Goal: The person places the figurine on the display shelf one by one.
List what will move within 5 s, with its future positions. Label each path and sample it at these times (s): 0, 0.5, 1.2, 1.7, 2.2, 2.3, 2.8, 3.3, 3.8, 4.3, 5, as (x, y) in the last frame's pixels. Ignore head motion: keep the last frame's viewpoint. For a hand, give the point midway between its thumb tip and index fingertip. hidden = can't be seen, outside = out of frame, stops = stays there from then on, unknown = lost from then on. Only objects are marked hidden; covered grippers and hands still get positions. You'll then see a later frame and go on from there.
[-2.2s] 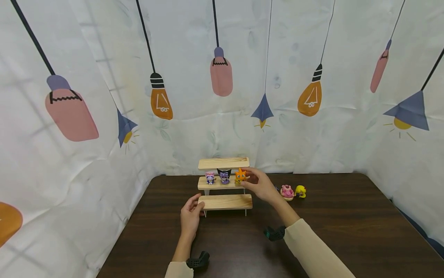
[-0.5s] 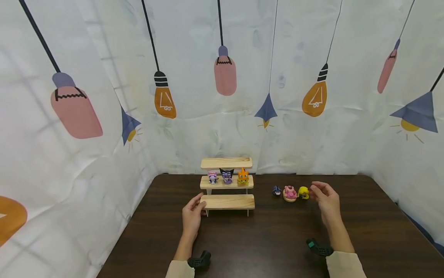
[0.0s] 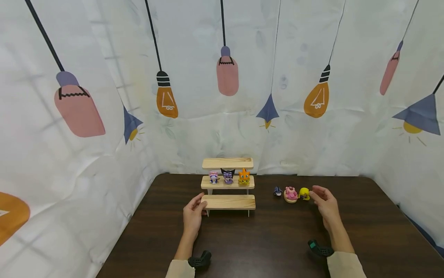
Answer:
yellow figurine: (305, 194) (304, 193) (304, 194) (304, 195) (306, 194) (306, 193) (306, 192) (305, 190) (303, 187) (298, 184) (288, 183)
right hand: (308, 190) (303, 190) (299, 193) (299, 194) (300, 192) (301, 191) (301, 189) (301, 187) (299, 184) (293, 182) (282, 181)

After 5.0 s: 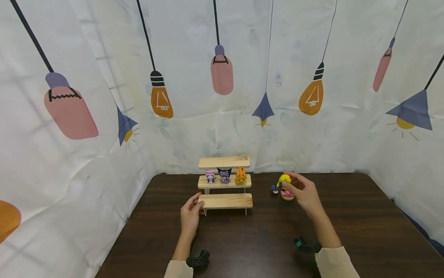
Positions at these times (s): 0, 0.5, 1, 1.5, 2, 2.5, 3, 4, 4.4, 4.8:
yellow figurine: (284, 181) (275, 182) (256, 190) (236, 199) (222, 197) (216, 196) (212, 197) stops
right hand: (279, 179) (268, 181) (249, 190) (227, 200) (213, 197) (205, 196) stops

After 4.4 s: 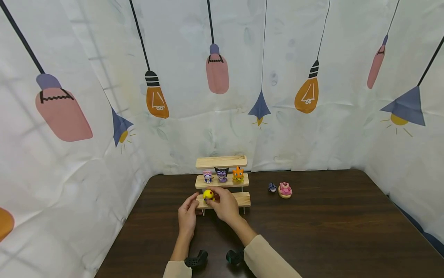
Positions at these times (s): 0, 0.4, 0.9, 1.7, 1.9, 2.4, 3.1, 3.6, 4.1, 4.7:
right hand: (199, 197) (201, 197) (214, 204) (248, 199) (259, 192) (285, 181) (282, 189) (279, 190) stops

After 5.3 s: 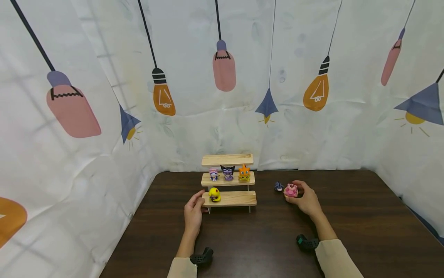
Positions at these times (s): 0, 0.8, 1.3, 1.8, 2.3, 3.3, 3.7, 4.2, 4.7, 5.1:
pink bear figurine: (291, 191) (294, 188) (293, 186) (291, 182) (286, 180) (264, 187) (255, 192) (242, 200) (232, 196) (230, 196)
right hand: (285, 191) (287, 188) (287, 186) (284, 182) (278, 181) (256, 190) (246, 195) (232, 202) (223, 199) (220, 198)

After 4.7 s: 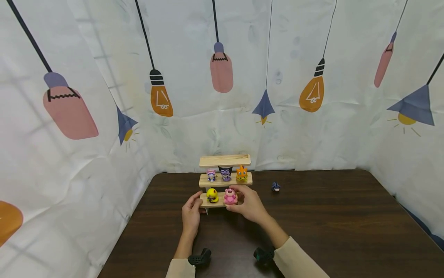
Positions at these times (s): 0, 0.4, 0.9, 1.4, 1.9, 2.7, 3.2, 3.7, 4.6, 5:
right hand: (221, 199) (218, 199) (218, 199) (218, 198) (218, 199) (232, 202) (262, 185) (277, 183) (271, 185) (269, 185)

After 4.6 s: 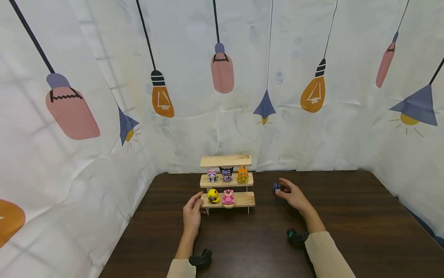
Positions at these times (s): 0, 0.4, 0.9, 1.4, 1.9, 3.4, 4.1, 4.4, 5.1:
small dark blue figurine: (277, 188) (277, 187) (277, 188) (277, 189) (277, 191) (273, 190) (265, 188) (259, 190) (248, 195)
right hand: (272, 186) (270, 186) (269, 187) (269, 188) (269, 191) (266, 191) (258, 190) (251, 191) (239, 197)

